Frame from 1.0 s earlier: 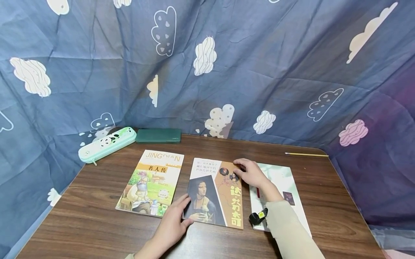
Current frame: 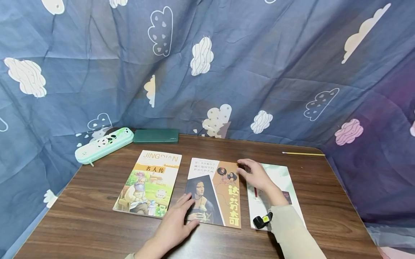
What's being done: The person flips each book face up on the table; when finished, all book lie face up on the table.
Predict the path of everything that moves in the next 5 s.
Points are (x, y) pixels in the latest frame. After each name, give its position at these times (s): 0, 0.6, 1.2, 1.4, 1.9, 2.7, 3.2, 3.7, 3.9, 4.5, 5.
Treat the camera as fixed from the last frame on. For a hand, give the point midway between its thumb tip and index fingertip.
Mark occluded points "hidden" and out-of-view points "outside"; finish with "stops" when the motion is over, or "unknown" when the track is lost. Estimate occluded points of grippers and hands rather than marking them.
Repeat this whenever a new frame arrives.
left hand: (204, 210) (220, 213) (226, 214) (228, 216) (237, 215) (255, 217) (260, 221) stops
right hand: (244, 165) (254, 165) (269, 165) (273, 166) (283, 167) (290, 167) (291, 168) (292, 168) (294, 167) (299, 171) (302, 172)

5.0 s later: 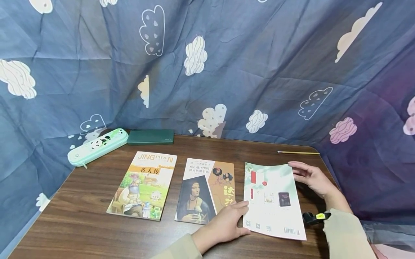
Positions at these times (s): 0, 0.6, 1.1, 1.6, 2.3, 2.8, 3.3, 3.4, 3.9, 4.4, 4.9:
white book with a purple picture and pale green back: (271, 199) (272, 200) (269, 200) (269, 197) (267, 194) (265, 192) (266, 191) (267, 189) (273, 190) (270, 195) (269, 196)
left hand: (257, 220) (257, 223) (257, 223) (258, 224) (259, 219) (259, 216) (257, 216) (257, 214) (262, 217) (259, 206) (254, 200)
right hand: (297, 171) (300, 172) (297, 167) (298, 167) (296, 165) (295, 164) (299, 163) (300, 161) (300, 153) (292, 153) (284, 155)

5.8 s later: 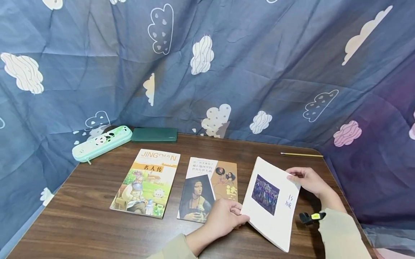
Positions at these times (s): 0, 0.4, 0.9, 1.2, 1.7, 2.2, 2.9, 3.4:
left hand: (254, 216) (256, 232) (256, 227) (254, 220) (250, 214) (232, 209) (214, 209) (212, 207)
right hand: (293, 175) (286, 171) (282, 169) (284, 168) (288, 173) (288, 186) unknown

